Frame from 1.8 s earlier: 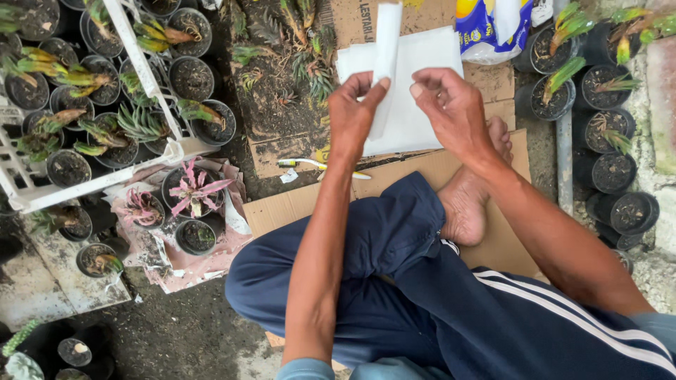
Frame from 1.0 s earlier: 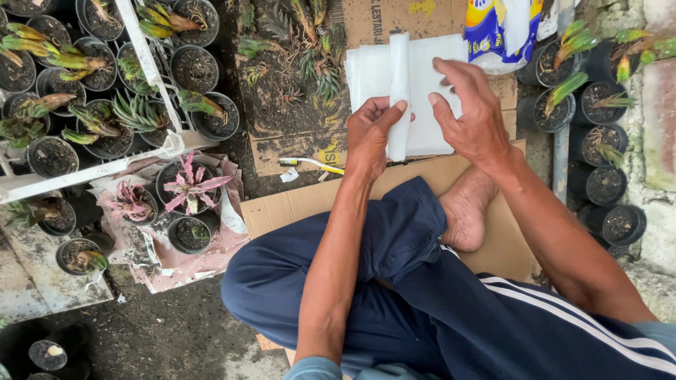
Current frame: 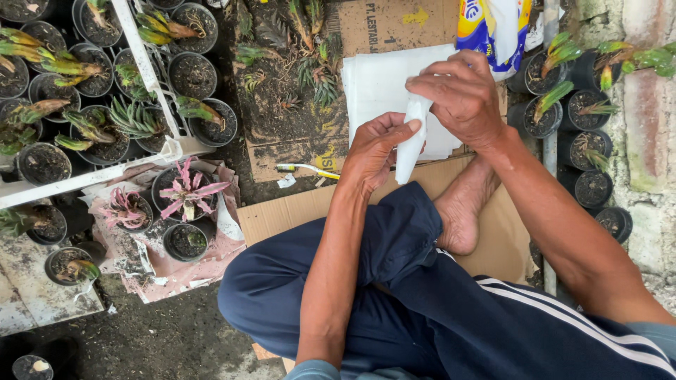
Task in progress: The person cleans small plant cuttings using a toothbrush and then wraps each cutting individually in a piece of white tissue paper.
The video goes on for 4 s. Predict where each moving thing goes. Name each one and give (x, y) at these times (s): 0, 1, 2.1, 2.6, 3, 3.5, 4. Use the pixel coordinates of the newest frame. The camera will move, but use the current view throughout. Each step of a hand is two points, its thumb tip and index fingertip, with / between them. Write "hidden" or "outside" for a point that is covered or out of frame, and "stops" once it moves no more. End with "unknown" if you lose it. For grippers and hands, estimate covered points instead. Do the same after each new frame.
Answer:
white tissue-wrapped bundle: (412, 132) (402, 122) (416, 87) (426, 80) (422, 83) (412, 83) (413, 106)
left hand: (416, 124)/(413, 125) (409, 113)/(392, 111) (382, 105)/(381, 101) (402, 110)/(397, 99) (408, 111)/(404, 107) (402, 112)/(394, 110) (410, 116)/(402, 114)
right hand: (441, 82)/(410, 86) (412, 111)/(409, 87) (462, 59)/(466, 39) (412, 94)/(415, 92) (418, 99)/(421, 97) (437, 91)/(410, 93) (427, 81)/(410, 84)

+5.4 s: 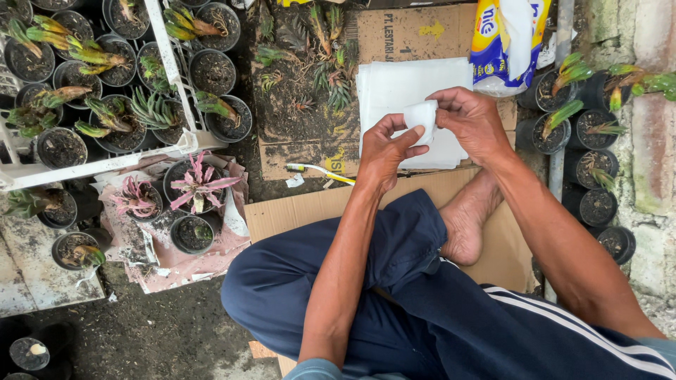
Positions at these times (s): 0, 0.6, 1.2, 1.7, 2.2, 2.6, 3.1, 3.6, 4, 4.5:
white tissue-wrapped bundle: (420, 120) (419, 120) (415, 118) (405, 78) outside outside outside outside outside outside
left hand: (422, 128)/(415, 121) (422, 130)/(414, 122) (417, 128)/(410, 117) (413, 88)/(405, 79) outside outside outside outside outside outside
right hand: (428, 113)/(430, 95) (427, 120)/(428, 99) (425, 123)/(429, 97) (415, 79)/(415, 55) outside outside outside outside outside outside

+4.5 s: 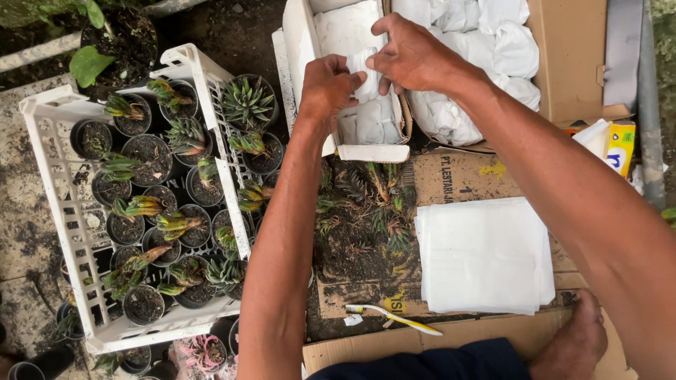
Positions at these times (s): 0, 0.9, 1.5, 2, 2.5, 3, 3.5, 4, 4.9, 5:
white tissue-wrapped bundle: (364, 72) (369, 91) (375, 91) (374, 95) hidden hidden hidden hidden hidden hidden
left hand: (366, 75)/(350, 74) (354, 90)/(351, 90) (350, 95)/(345, 75) (358, 84)/(349, 74) (372, 203)/(377, 162) (372, 319)/(374, 320) (324, 279)/(319, 264) (315, 246)/(315, 241) (323, 210)/(332, 195) (326, 209)/(330, 197)
right hand: (368, 59)/(374, 34) (411, 76)/(413, 55) (434, 83)/(431, 67) (466, 90)/(459, 69) (526, 226)/(510, 218) (496, 306)/(474, 282) (455, 301)/(460, 297) (434, 306)/(425, 299) (408, 331)/(417, 318) (409, 325)/(419, 321)

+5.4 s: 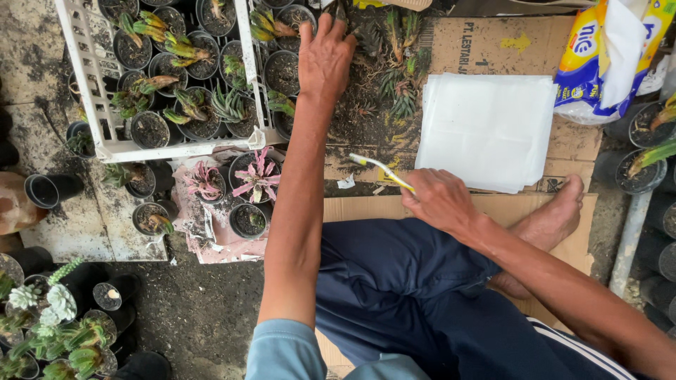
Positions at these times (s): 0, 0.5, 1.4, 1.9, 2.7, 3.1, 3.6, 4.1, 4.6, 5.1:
yellow and white toothbrush: (395, 177) (420, 175) (461, 112) (392, 64) (429, 80) (420, 95) (424, 115) (422, 128) (420, 133) (414, 128)
small green plant cutting: hidden hidden hidden (328, 92) (370, 112) (375, 131) (351, 120) (338, 114) (341, 119) (344, 118)
left hand: (335, 64)/(344, 48) (329, 67)/(340, 53) (355, 89)/(352, 83) (365, 109)/(364, 108) (386, 136)/(375, 121) (381, 148)/(376, 140) (359, 143)/(355, 140) (348, 140)/(346, 137) stops
right hand: (407, 190)/(407, 179) (435, 189)/(430, 176) (460, 138)/(466, 157) (379, 120)/(396, 105) (385, 127)/(412, 124) (384, 148)/(410, 148) (428, 146)/(431, 144) (439, 151)/(431, 132) (438, 152)/(430, 131) (437, 145)/(425, 125)

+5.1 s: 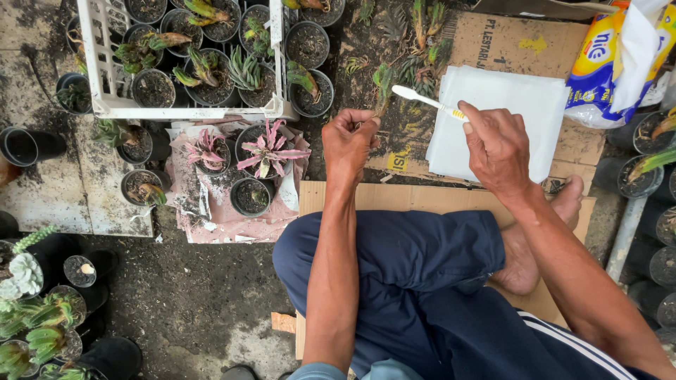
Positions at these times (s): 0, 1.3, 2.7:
small green plant cutting: (382, 84) (377, 93) (377, 99)
left hand: (376, 119)/(373, 116) (371, 128)/(368, 123) (362, 133)/(361, 127)

